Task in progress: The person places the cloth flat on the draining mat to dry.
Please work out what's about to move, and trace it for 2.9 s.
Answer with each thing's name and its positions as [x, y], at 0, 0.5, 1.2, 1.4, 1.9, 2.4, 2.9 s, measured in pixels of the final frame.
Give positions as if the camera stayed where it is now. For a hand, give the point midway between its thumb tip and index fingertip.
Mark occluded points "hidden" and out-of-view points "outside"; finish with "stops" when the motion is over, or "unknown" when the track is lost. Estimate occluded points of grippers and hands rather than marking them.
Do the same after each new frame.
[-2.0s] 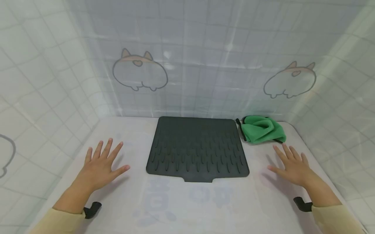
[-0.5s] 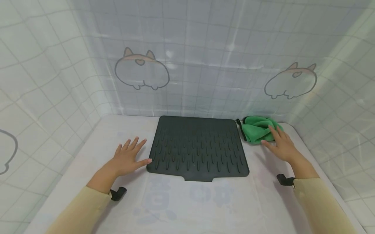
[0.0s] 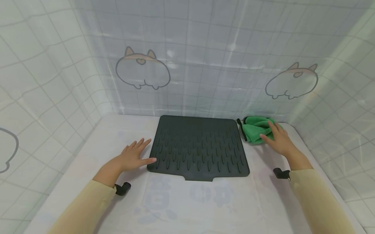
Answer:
green cloth with black trim: [262, 130] [262, 130] [260, 131] [260, 131] [258, 134] [258, 133] [254, 127]

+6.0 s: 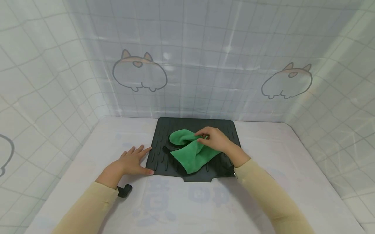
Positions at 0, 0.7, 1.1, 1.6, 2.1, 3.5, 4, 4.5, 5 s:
green cloth with black trim: [194, 151] [194, 151] [194, 151] [194, 151] [194, 151] [195, 146] [197, 140] [199, 142] [202, 144]
right hand: [191, 139] [208, 137] [216, 141] [219, 144] [218, 145] [215, 138] [222, 129] stops

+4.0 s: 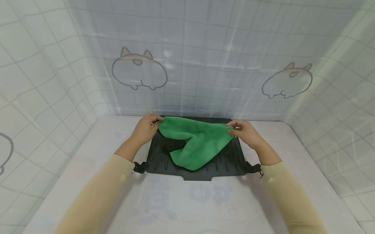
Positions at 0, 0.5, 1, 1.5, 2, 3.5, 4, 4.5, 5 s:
left hand: [155, 121] [161, 122] [164, 128] [165, 142] [172, 156] [172, 147] [164, 144] [170, 141] [174, 144]
right hand: [223, 129] [223, 128] [223, 131] [229, 133] [228, 142] [226, 138] [225, 134] [225, 141] [225, 140]

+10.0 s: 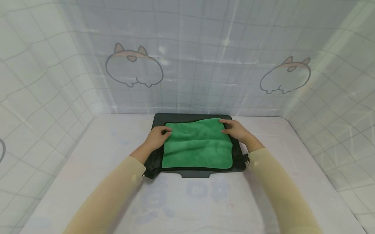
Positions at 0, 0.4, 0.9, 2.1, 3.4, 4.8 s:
left hand: [166, 131] [166, 124] [167, 127] [165, 125] [166, 143] [163, 156]
right hand: [215, 126] [219, 124] [219, 124] [217, 122] [219, 136] [223, 153]

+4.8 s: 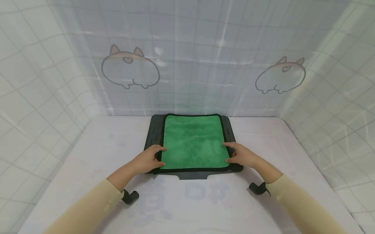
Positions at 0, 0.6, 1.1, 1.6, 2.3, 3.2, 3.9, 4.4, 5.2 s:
left hand: [160, 157] [158, 159] [158, 160] [160, 152] [172, 154] [177, 132] [179, 133] [175, 134] unknown
right hand: [220, 153] [221, 155] [223, 158] [217, 149] [204, 147] [192, 129] [192, 131] [198, 135] [203, 125]

